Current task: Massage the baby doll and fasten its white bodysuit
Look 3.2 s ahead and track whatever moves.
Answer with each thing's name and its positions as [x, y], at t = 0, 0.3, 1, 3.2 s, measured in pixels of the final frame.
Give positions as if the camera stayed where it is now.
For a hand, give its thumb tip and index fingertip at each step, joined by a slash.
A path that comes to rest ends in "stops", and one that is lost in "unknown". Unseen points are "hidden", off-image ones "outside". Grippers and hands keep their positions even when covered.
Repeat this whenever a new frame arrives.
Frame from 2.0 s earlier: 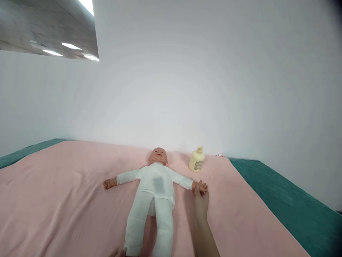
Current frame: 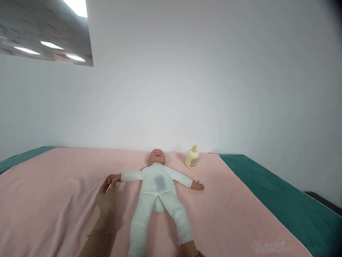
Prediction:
left hand: [117, 178]/[112, 176] [126, 171]/[121, 168] [148, 186]/[152, 181] [120, 176]/[116, 172]

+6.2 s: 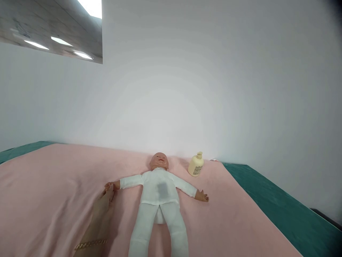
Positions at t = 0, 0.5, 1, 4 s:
right hand: [155, 161]/[154, 151] [167, 203]/[173, 189] [176, 236]/[182, 219] [187, 236]/[188, 221]

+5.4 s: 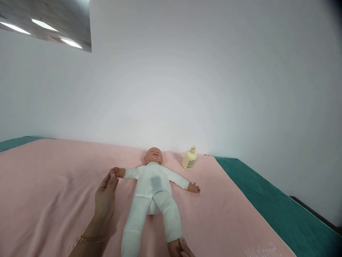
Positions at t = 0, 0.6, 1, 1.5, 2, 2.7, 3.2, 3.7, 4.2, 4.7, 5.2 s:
left hand: [115, 174]/[116, 170] [101, 183]/[104, 179] [102, 181]/[106, 177] [124, 175]/[122, 170] [144, 193]/[146, 181] [142, 191]/[145, 180] [124, 175]/[123, 169] [102, 185]/[103, 179] [104, 184]/[102, 181] [106, 177]/[110, 172] [136, 182]/[135, 174]
right hand: [173, 233]/[177, 214] [147, 159]/[150, 152] [148, 151]/[144, 150] [152, 171]/[157, 161] [173, 229]/[180, 215] [170, 224]/[174, 212] [168, 203]/[172, 191] [147, 154]/[148, 146] [146, 169]/[154, 157] [167, 231]/[170, 216] unknown

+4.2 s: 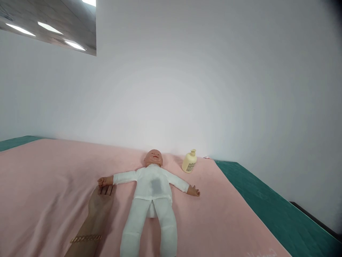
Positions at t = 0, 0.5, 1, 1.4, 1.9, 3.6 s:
left hand: [103, 186]/[102, 182] [106, 178]/[110, 173] [136, 184]/[135, 176] [144, 194]/[146, 184] [141, 190]/[141, 179] [107, 177]/[110, 174]
right hand: [147, 171]/[155, 159] [167, 234]/[169, 218] unknown

